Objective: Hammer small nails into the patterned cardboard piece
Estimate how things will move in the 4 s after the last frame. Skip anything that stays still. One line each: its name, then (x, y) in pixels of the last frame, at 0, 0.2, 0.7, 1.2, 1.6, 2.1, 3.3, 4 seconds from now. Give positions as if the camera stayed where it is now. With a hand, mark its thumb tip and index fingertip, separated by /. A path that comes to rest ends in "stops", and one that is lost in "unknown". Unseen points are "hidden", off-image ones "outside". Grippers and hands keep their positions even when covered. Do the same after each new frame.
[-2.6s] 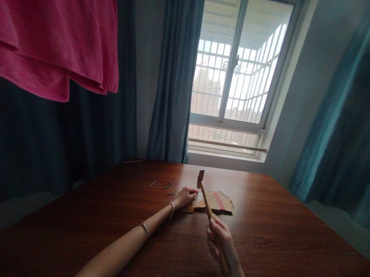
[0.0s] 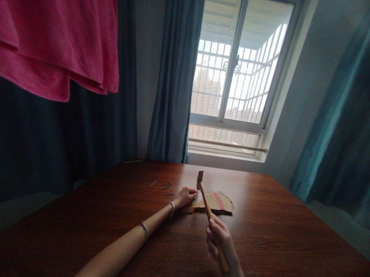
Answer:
wooden-handled hammer: (210, 215) (210, 215) (224, 214) (247, 215) stops
small metal nail: (153, 183) (153, 183) (153, 183) (153, 183) (153, 183) (153, 183) (155, 180) (161, 176)
left hand: (199, 193)/(198, 198) (199, 193)/(198, 198) (199, 194)/(198, 198) (199, 194)/(198, 198) (198, 193)/(197, 197) (197, 193)/(197, 198) (157, 182)/(152, 182) (164, 175)/(161, 177)
right hand: (210, 220)/(209, 224) (210, 219)/(207, 221) (220, 216)/(219, 211) (247, 219)/(245, 213) (246, 221)/(244, 213) (246, 221)/(246, 218) (216, 192)/(214, 191) (214, 191)/(212, 191)

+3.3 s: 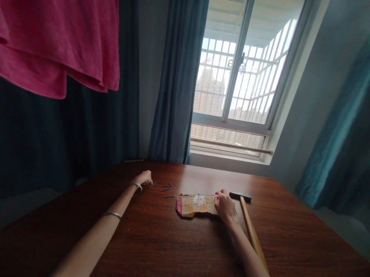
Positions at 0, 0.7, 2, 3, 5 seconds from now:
small metal nail: (153, 183) (159, 178) (203, 193) (201, 197) (201, 197)
left hand: (156, 184)/(151, 184) (163, 177)/(161, 179) (193, 188)/(197, 184) (201, 196)/(202, 193) (200, 197)/(201, 196)
right hand: (218, 196)/(216, 196) (216, 196)/(213, 196) (204, 192)/(202, 193) (202, 197)/(200, 197) unknown

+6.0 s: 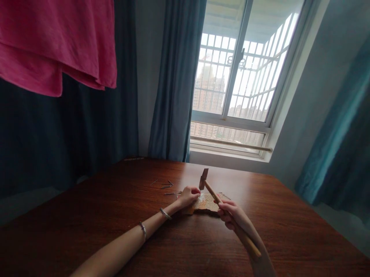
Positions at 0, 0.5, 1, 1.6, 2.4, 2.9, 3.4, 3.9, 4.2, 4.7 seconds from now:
wooden-handled hammer: (224, 209) (224, 209) (224, 208) (223, 209) (223, 209) (225, 206) (239, 206) (238, 211) stops
right hand: (219, 204)/(216, 203) (219, 205)/(216, 203) (219, 205)/(217, 204) (219, 205)/(216, 204) (219, 205)/(215, 202) (221, 204)/(218, 203) (236, 207)/(234, 203) (236, 210)/(233, 205) (236, 211)/(233, 205) (236, 212)/(235, 211)

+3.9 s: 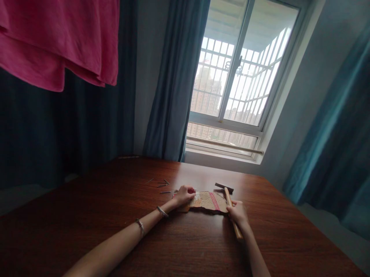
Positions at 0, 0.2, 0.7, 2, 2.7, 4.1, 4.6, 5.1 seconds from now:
small metal nail: (150, 180) (150, 180) (150, 180) (150, 181) (205, 193) (197, 193) stops
left hand: (195, 194)/(195, 194) (196, 194)/(196, 193) (196, 195)/(195, 193) (150, 184)/(148, 182) (203, 197)/(202, 198) (192, 187)/(195, 185) (192, 189)/(195, 186) (198, 193)/(198, 189)
right hand: (229, 208)/(227, 204) (229, 208)/(227, 203) (229, 210)/(228, 209) (228, 203)/(227, 200) (211, 198)/(208, 195) (199, 191)/(197, 191) stops

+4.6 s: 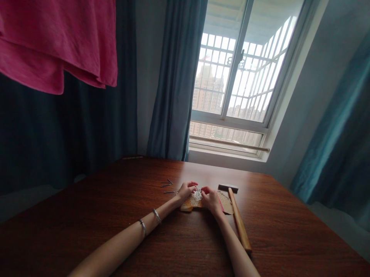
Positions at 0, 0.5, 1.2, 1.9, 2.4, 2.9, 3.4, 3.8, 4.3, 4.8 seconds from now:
wooden-handled hammer: (237, 213) (237, 213) (237, 213) (239, 214) (232, 209) (219, 211) stops
left hand: (196, 188)/(199, 185) (202, 193)/(202, 189) (202, 190)/(202, 190) stops
right hand: (203, 191)/(201, 191) (202, 192)/(200, 192) (207, 193)/(205, 191) (242, 226)/(242, 225) (241, 225)/(238, 230) (229, 227)/(224, 231) (227, 228)/(224, 234) (226, 227)/(221, 228) (225, 227)/(220, 227) (226, 226)/(220, 224)

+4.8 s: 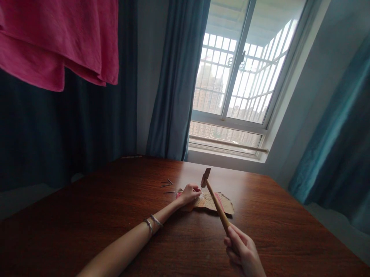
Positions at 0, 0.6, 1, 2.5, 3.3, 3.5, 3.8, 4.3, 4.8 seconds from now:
wooden-handled hammer: (220, 210) (219, 211) (219, 211) (255, 226) (254, 226) stops
left hand: (202, 193)/(200, 193) (201, 193)/(200, 194) (201, 193)/(200, 194) (201, 194)/(200, 194) (201, 193)/(200, 194) (201, 193)/(200, 194) (201, 194)/(200, 194) (202, 195)/(203, 189) (195, 187)/(197, 180)
right hand: (228, 227)/(222, 225) (227, 228)/(221, 225) (227, 228)/(221, 224) (260, 243)/(265, 240) (259, 245)/(262, 240) (259, 246)/(261, 241) (259, 247)/(260, 239) (260, 250)/(262, 244) (259, 251)/(261, 246)

